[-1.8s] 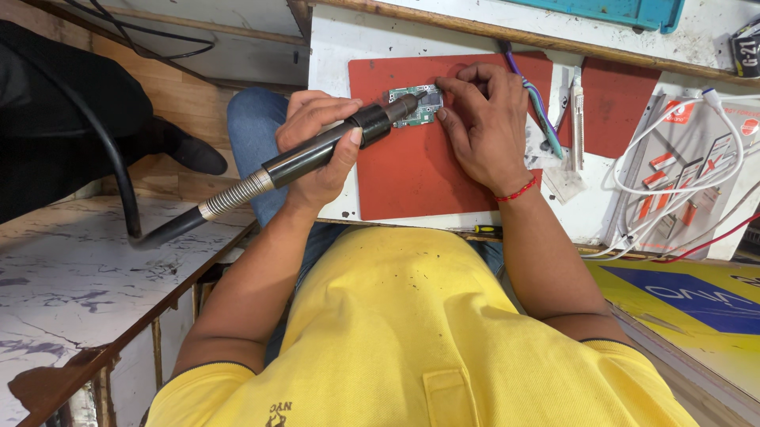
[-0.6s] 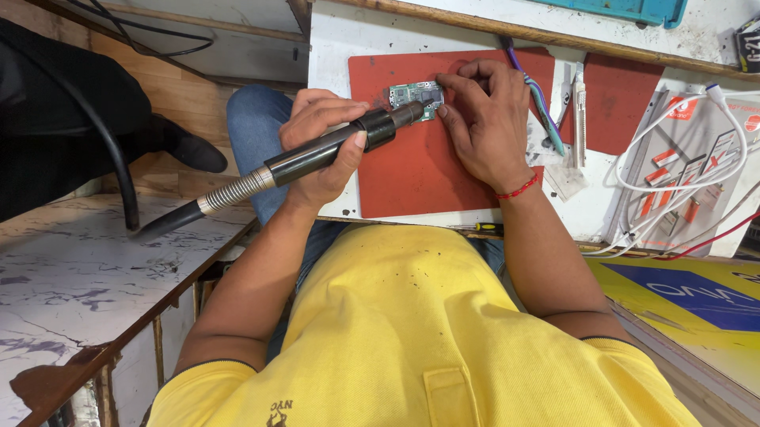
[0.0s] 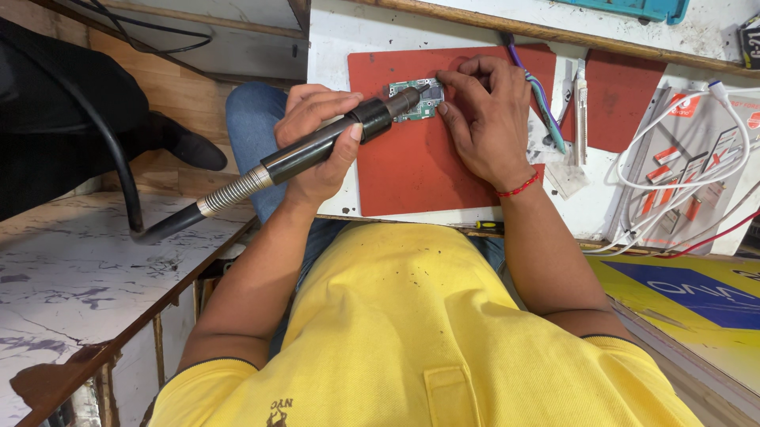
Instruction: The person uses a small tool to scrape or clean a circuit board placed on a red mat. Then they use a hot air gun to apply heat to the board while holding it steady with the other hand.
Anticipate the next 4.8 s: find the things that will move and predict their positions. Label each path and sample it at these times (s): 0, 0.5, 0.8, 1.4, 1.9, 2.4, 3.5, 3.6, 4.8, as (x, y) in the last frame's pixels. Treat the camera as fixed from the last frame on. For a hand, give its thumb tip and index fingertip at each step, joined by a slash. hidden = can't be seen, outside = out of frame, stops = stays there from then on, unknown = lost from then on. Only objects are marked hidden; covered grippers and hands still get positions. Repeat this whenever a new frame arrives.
small green circuit board: (417, 100) (417, 96) (417, 96) (421, 86) (429, 84) (419, 97) (417, 98) (412, 100) (411, 96)
right hand: (440, 108)/(441, 78) (441, 107)/(442, 77) (442, 107)/(441, 78) (451, 100)/(451, 73) (455, 95)/(457, 64) (441, 107)/(443, 78) stops

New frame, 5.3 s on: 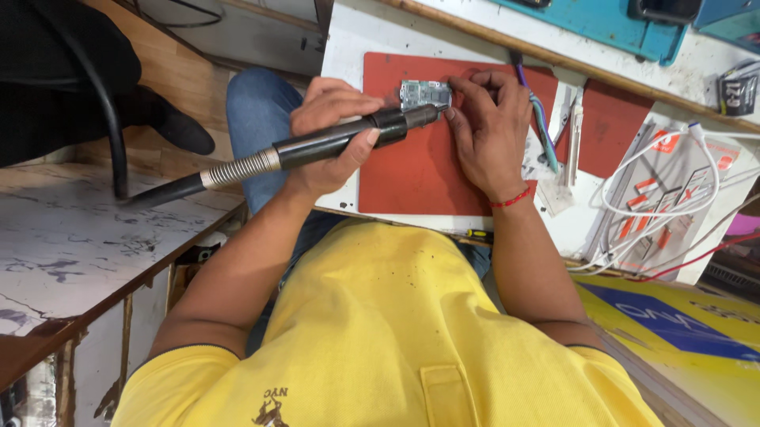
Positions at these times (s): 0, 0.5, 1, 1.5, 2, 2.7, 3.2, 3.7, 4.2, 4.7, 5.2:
black hot air gun: (316, 146) (310, 142) (303, 135) (303, 130) (304, 122) (307, 130) (305, 128) (306, 137) (313, 140) (315, 145) (310, 140)

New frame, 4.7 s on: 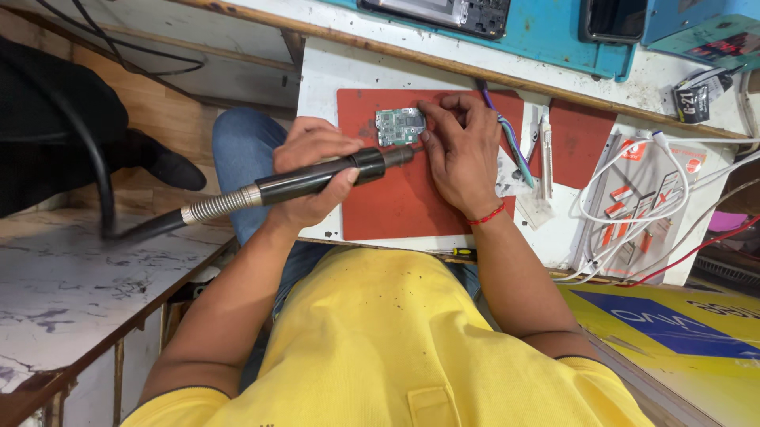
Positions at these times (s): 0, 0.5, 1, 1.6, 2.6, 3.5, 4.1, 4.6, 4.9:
black hot air gun: (297, 183) (292, 179) (290, 178) (282, 173) (284, 166) (282, 169) (288, 175) stops
left hand: (354, 161)/(348, 139) (348, 157)/(342, 133) (344, 154)/(337, 132) (342, 154)/(336, 131) (345, 151)/(339, 125) (338, 146)/(330, 125) (346, 158)/(342, 135) stops

